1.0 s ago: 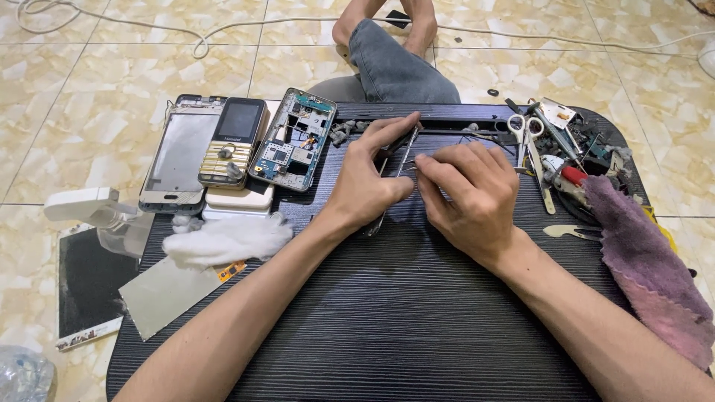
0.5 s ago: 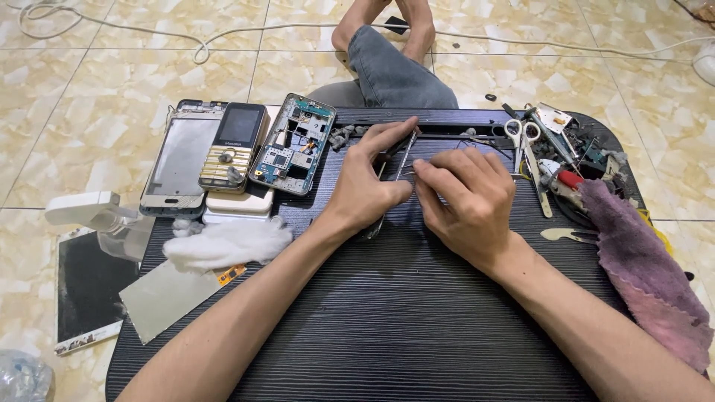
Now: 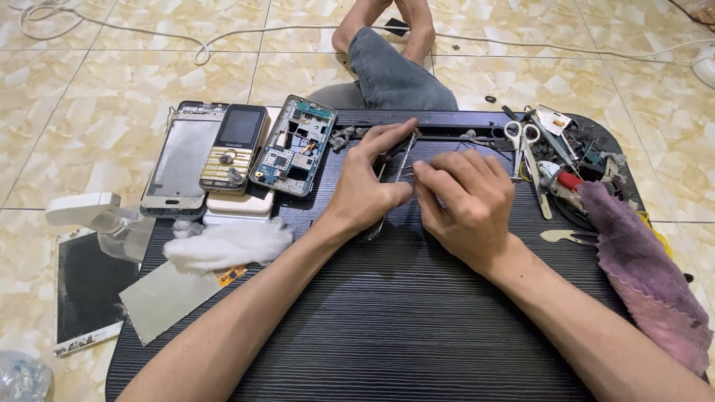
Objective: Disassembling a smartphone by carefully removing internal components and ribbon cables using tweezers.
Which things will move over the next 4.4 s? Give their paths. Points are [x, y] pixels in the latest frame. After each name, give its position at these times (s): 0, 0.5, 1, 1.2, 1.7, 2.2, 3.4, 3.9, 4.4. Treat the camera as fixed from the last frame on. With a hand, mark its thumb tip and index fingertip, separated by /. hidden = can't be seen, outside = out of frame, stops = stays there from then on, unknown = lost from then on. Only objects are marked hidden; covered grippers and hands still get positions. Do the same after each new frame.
thin metal tweezers: [414, 172] [415, 170] [415, 170] [415, 171] [414, 172] [416, 174] [417, 176] [417, 175] [437, 160]
right hand: [415, 164]/[413, 167] [419, 159]/[415, 166] [421, 160]/[414, 167] [420, 160]/[415, 170] [422, 167]/[417, 174] [424, 166]/[422, 178] [421, 167]/[423, 184] [424, 166]/[421, 180] [430, 155]/[432, 152]

